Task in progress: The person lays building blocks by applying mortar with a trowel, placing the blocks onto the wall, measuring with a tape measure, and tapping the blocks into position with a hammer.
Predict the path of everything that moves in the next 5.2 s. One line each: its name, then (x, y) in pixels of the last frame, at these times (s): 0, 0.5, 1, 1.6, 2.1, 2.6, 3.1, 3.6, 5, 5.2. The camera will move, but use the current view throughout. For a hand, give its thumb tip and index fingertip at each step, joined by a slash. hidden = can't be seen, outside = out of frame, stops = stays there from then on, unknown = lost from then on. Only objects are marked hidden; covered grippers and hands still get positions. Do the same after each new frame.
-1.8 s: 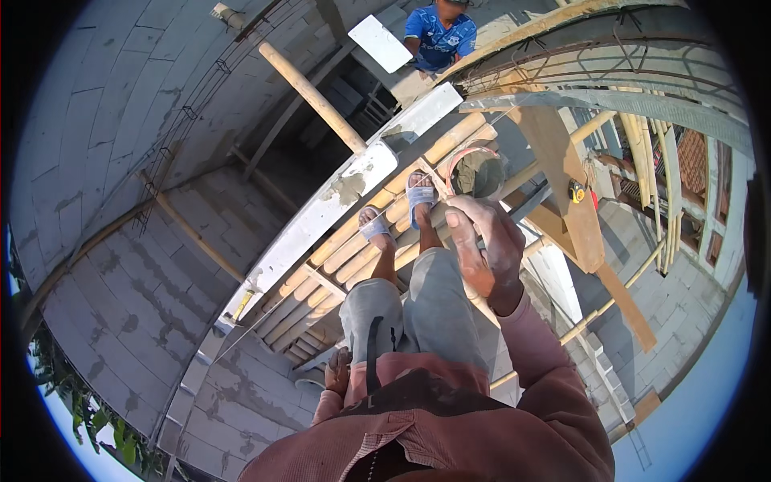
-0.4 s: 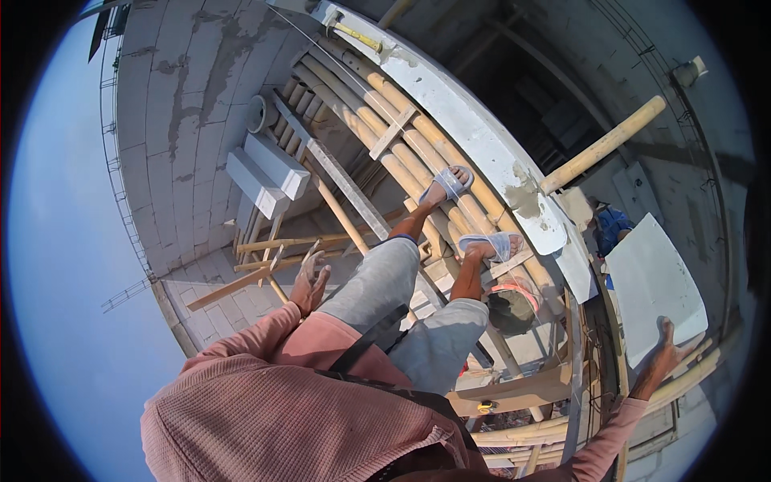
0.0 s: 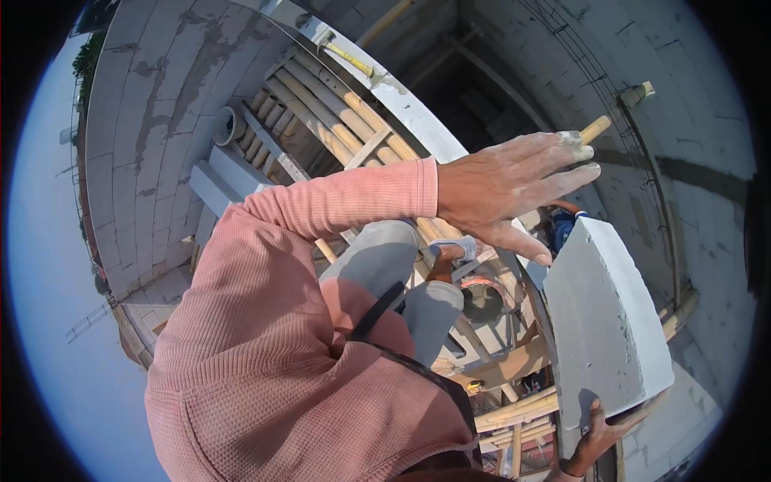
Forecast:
white building block: (606, 319) (476, 375) (460, 286) (454, 235) (455, 234) stops
wooden-handled trowel: hidden hidden (467, 300) (467, 300) (469, 305) (462, 309) (495, 303) (517, 270) hidden hidden
left hand: (543, 261)/(590, 176) (384, 344)/(461, 333) (418, 269)/(458, 267) (429, 224)/(464, 222) (429, 223)/(465, 219) (427, 222)/(464, 211) stops
right hand: (609, 397)/(667, 388) (422, 417)/(496, 391) (448, 321)/(454, 320) (451, 316)/(453, 319) (460, 288)/(452, 292) (441, 299)/(439, 294) (470, 290)/(474, 287) (530, 271)/(531, 259) (511, 293)/(513, 291) (510, 287)/(506, 283)

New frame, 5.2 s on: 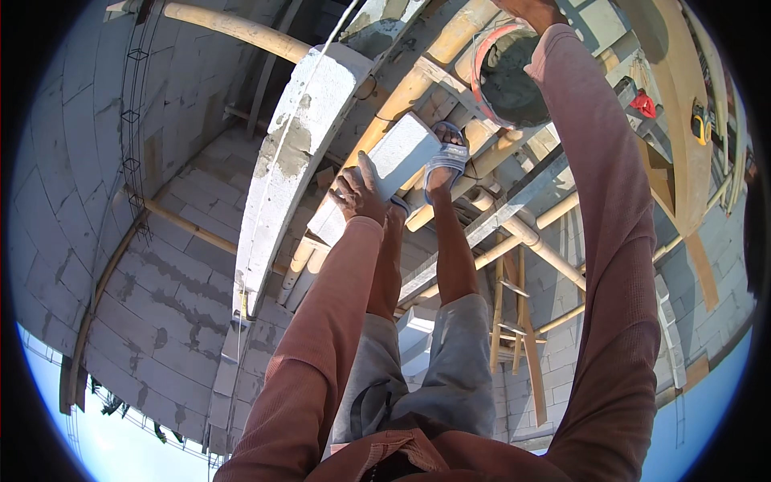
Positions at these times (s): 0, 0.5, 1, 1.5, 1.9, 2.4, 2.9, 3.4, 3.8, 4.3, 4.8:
wooden-handled trowel: hidden (403, 58) (464, 90) (524, 97) (543, 122) (457, 38) (411, 47) (444, 41) (467, 37) (553, 141) (529, 110)
left hand: (386, 201)/(358, 155) (389, 200)/(357, 154) (387, 201)/(355, 154) (382, 200)/(351, 154) (381, 200)/(351, 154) (387, 199)/(356, 154) (388, 200)/(358, 154) (388, 201)/(357, 154) (387, 202)/(356, 154) (377, 205)/(342, 151) (360, 234)/(325, 181)
right hand: (462, 30)/(462, 35) (423, 79)/(425, 74) (499, 127)/(501, 108) (532, 112)/(538, 108) (550, 158)/(548, 147) (482, 54)/(481, 36) (440, 62)/(445, 47) (473, 14)/(479, 8) (440, 32)/(449, 35) (549, 162)/(548, 152) (514, 124)/(521, 122)

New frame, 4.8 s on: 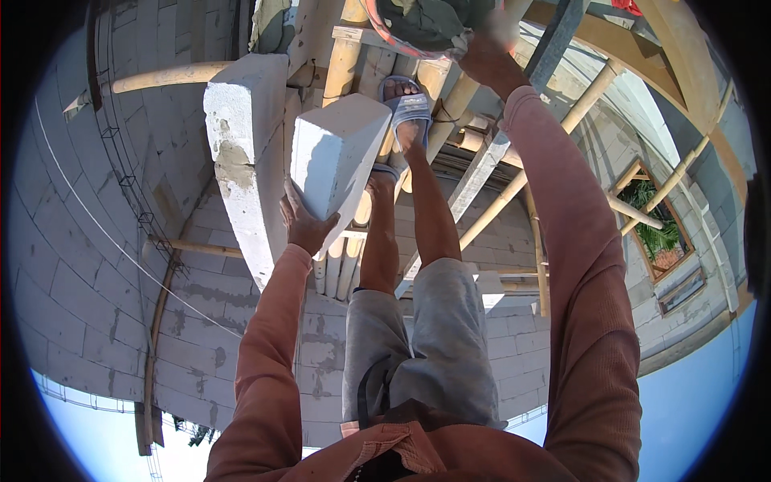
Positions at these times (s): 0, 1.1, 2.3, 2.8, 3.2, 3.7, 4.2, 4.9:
white building block: (335, 157) (351, 162) (357, 201) (349, 213) (387, 226) hidden hidden hidden
wooden-handled trowel: (458, 31) (418, 105) (467, 138) (462, 29) stops
left hand: (337, 215)/(285, 178) (350, 235)/(285, 191) (344, 288)/(279, 233) (340, 301)/(266, 251) (361, 340)/(282, 261) outside/(256, 421) (203, 464)/(193, 439) unknown
right hand: (455, 51)/(465, 47) (463, 162)/(468, 130) (496, 176)/(500, 156) (477, 62)/(486, 39) (471, 210)/(429, 203) outside unknown

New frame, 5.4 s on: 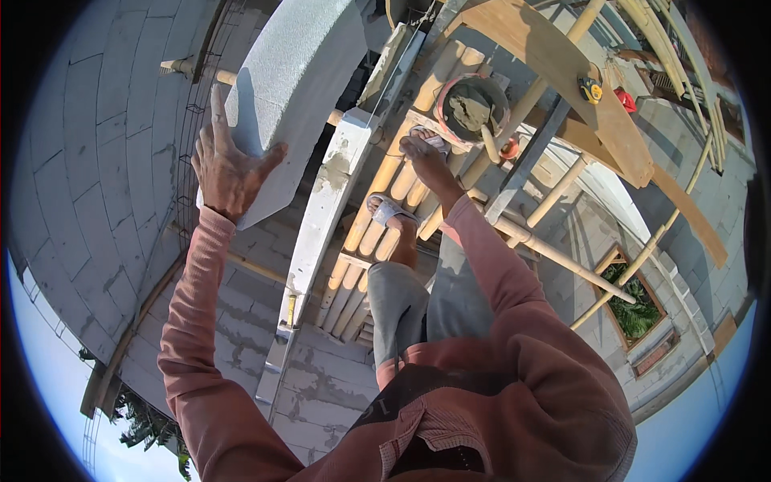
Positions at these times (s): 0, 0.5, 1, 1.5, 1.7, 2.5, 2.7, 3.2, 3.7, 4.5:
white building block: (289, 96) (353, 83) (352, 85) (358, 81) (367, 72) (376, 79) (377, 80) (367, 96) (365, 104) (385, 77)
left hand: (282, 148)/(220, 87) (368, 101)/(321, 51) (383, 88)/(335, 48) (385, 90)/(345, 50) (385, 88)/(350, 49) (394, 89)/(366, 56) (394, 90)/(366, 58) (369, 80)/(349, 66) (358, 87)/(352, 103) (362, 90)/(354, 95)
right hand: (406, 138)/(403, 132) (397, 73)/(383, 74) (399, 69)/(389, 66) (406, 66)/(394, 61) (406, 67)/(397, 64) (404, 65)/(392, 68) (401, 68)/(391, 68) (392, 77)/(388, 74) (380, 99)/(386, 85) (386, 77)/(396, 72)

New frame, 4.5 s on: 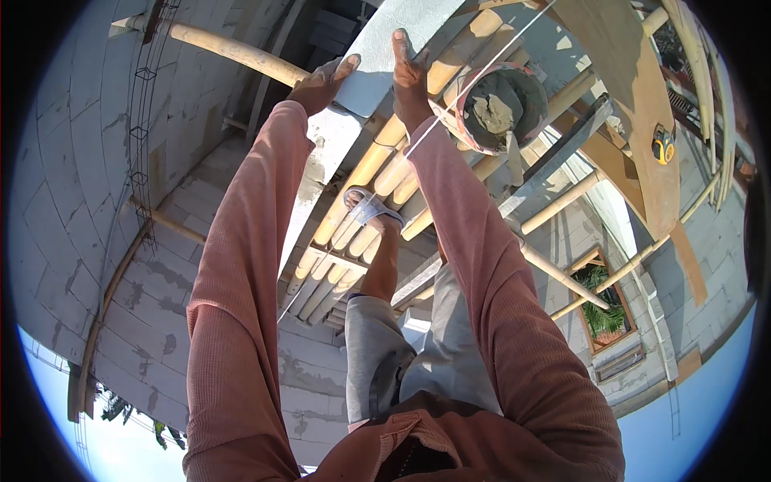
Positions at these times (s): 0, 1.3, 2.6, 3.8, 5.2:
white building block: (392, 46) (380, 63) stops
yellow-handled hammer: (254, 311) (254, 311) (405, 213) (405, 55) (406, 72)
left hand: (354, 62)/(340, 64) (292, 320)/(305, 315) (369, 420)/(376, 399) (383, 75)/(347, 32) (386, 77)/(350, 32)
right hand: (393, 46)/(407, 40) (354, 373)/(357, 365) (395, 269)/(398, 270) (441, 48)/(436, 49) (431, 50)/(428, 49)

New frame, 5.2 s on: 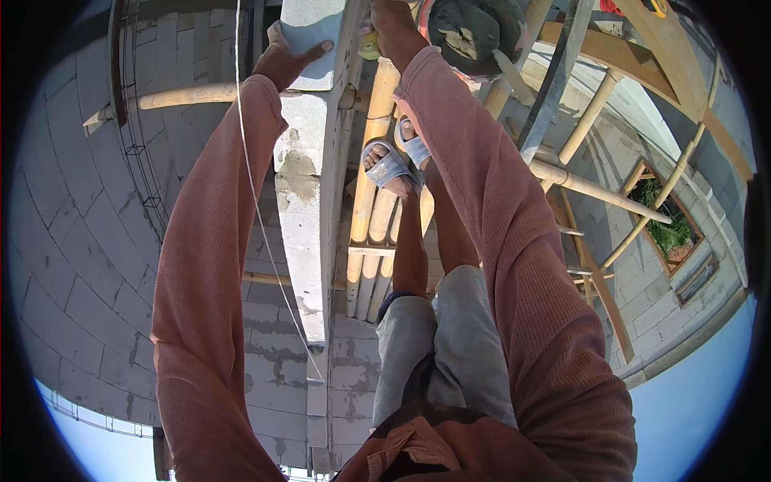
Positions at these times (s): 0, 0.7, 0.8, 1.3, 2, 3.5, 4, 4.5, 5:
white building block: (316, 39) (317, 32) (316, 35) (315, 36) (321, 32) (310, 67) (316, 65) (321, 23) (326, 24)
yellow-handled hammer: (370, 41) (356, 20) (357, 20) (348, 26) (362, 10) (369, 106) (373, 82) (391, 60) outside
left hand: (331, 45)/(281, 25) (332, 47)/(284, 32) (332, 45)/(285, 30) (328, 45)/(279, 28) (331, 46)/(289, 29) (292, 58)/(286, 68) (293, 54)/(299, 48) (305, 51)/(296, 23) (330, 57)/(281, 15)
right hand: (368, 3)/(366, 4) (375, 62)/(383, 38) (379, 59)/(385, 35) (378, 63)/(383, 44) (377, 44)/(388, 30) (368, 117)/(357, 126) (365, 127)/(379, 123) (380, 101)/(393, 98) (367, 25)/(385, 12)

